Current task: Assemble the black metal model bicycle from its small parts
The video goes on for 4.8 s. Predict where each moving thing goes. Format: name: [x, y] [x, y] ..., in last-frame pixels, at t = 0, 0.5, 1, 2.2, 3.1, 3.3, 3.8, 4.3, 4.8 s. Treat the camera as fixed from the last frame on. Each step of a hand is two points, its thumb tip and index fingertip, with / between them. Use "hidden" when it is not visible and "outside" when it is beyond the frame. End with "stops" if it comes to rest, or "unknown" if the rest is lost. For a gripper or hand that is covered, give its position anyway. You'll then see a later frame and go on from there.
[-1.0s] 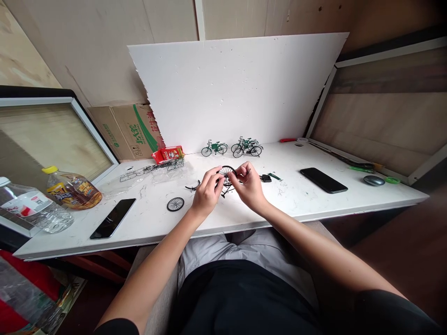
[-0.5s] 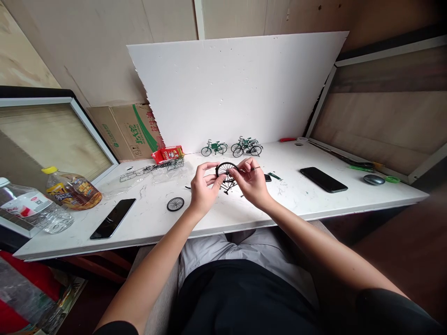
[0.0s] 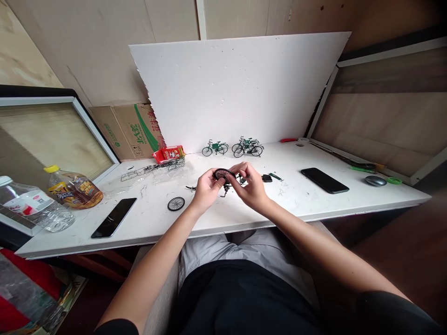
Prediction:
black model bicycle frame with spoked wheel: [225, 181] [226, 181] [230, 183] [223, 193] [223, 190] [224, 191] [218, 189] stops
small thin screwdriver: [258, 166] [260, 162] [263, 159] [235, 171] [234, 171] [236, 173] [228, 175] stops
left hand: [228, 176]/[225, 173] [229, 178]/[228, 174] [229, 181]/[230, 176] [220, 185]/[223, 175] [221, 184]/[222, 173] [223, 184]/[224, 174] [215, 182]/[218, 171] stops
right hand: [230, 176]/[244, 179] [230, 176]/[244, 179] [259, 159]/[246, 152] [239, 170]/[237, 172] [242, 168]/[243, 173] [241, 167]/[244, 178] [233, 175]/[237, 182] stops

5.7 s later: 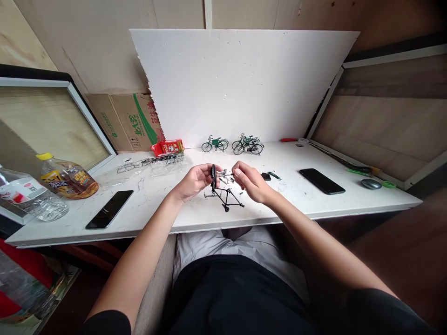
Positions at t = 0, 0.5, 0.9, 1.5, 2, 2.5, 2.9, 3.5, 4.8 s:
black model bicycle frame with spoked wheel: [219, 188] [220, 188] [221, 185] [210, 174] [213, 176] [218, 180] [216, 177] [220, 174] [222, 178]
left hand: [218, 179]/[221, 171] [218, 179]/[221, 171] [217, 177]/[220, 169] [213, 168]/[210, 165] [218, 171]/[214, 165] [225, 175]/[222, 167] [222, 171]/[218, 166] [223, 177]/[218, 159] [224, 177]/[224, 174]
right hand: [234, 171]/[237, 179] [232, 172]/[235, 178] [235, 167]/[237, 179] [242, 179]/[243, 180] [243, 178]/[243, 179] [224, 188]/[223, 186] [225, 187]/[226, 189] [228, 182]/[228, 184] [225, 179]/[225, 177]

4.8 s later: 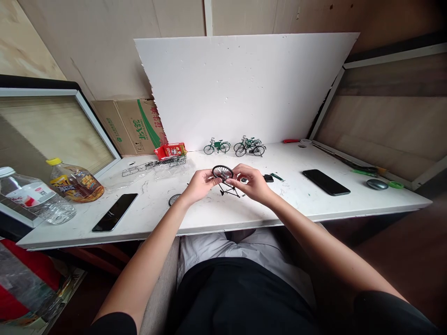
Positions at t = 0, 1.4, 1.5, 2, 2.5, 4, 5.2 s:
black model bicycle frame with spoked wheel: [224, 181] [209, 173] [205, 170] [199, 171] [199, 170] [218, 191] [218, 196]
left hand: [227, 179]/[226, 177] [213, 166]/[211, 166] [207, 163]/[205, 164] [202, 163]/[201, 161] [203, 161]/[200, 163] [226, 177]/[225, 181] [227, 177]/[227, 184]
right hand: [228, 182]/[228, 180] [241, 166]/[239, 167] [241, 169]/[238, 169] [248, 179]/[240, 178] [250, 182]/[247, 183] [231, 176]/[231, 179] [227, 188]/[224, 185]

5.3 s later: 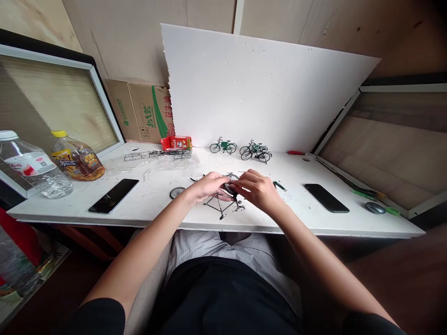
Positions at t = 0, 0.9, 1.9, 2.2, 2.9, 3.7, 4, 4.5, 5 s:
black model bicycle frame with spoked wheel: [223, 195] [220, 196] [221, 196] [226, 192] [230, 190] [239, 180] [239, 176] stops
left hand: [236, 179]/[236, 185] [234, 181]/[233, 187] [238, 186]/[236, 193] [238, 182]/[236, 190] [243, 183]/[240, 185] [243, 185]/[241, 173] [241, 179]/[241, 168] [244, 180]/[239, 171] [247, 183]/[237, 174]
right hand: [234, 187]/[232, 186] [234, 188]/[230, 189] [235, 191]/[233, 193] [243, 174]/[238, 174] [238, 180]/[237, 183] [244, 173]/[242, 170] [247, 173]/[245, 169] [250, 174]/[245, 166] [247, 178]/[244, 170]

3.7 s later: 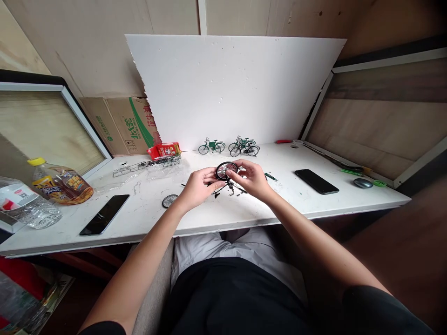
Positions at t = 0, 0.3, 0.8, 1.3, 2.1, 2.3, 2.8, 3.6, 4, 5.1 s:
black model bicycle frame with spoked wheel: [224, 179] [223, 175] [223, 174] [224, 174] [225, 175] [225, 175] [229, 181] [212, 177] [217, 180] [228, 184]
left hand: [229, 183]/[226, 172] [225, 177]/[224, 167] [227, 178]/[223, 170] [230, 181]/[220, 173] [229, 180]/[223, 177] [229, 180]/[224, 175] [232, 181]/[228, 173] [217, 169]/[216, 169] [224, 174]/[223, 172] [234, 183]/[232, 171]
right hand: [227, 172]/[226, 169] [230, 171]/[229, 167] [231, 172]/[226, 165] [229, 176]/[226, 168] [231, 175]/[231, 168] [232, 175]/[230, 167] [228, 177]/[224, 169] [233, 185]/[231, 187] [233, 185]/[232, 187] [243, 160]/[240, 165]

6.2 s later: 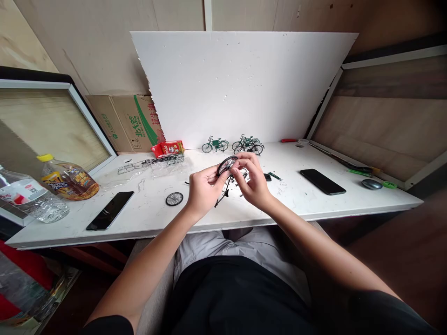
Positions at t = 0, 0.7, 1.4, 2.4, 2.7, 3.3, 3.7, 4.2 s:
black model bicycle frame with spoked wheel: [225, 177] [226, 174] [228, 174] [226, 184] [226, 186] [226, 184] [225, 183] [227, 180]
left hand: [234, 172]/[232, 165] [233, 173]/[233, 164] [232, 174]/[233, 166] [233, 175]/[229, 177] [228, 177]/[227, 176] [229, 176]/[227, 176] [230, 176]/[227, 176] [232, 180]/[230, 173]
right hand: [234, 170]/[233, 170] [235, 169]/[233, 168] [235, 170]/[234, 171] [229, 172]/[230, 173] [231, 172]/[223, 172] [234, 170]/[228, 174] [228, 179]/[224, 177] [231, 175]/[233, 180]

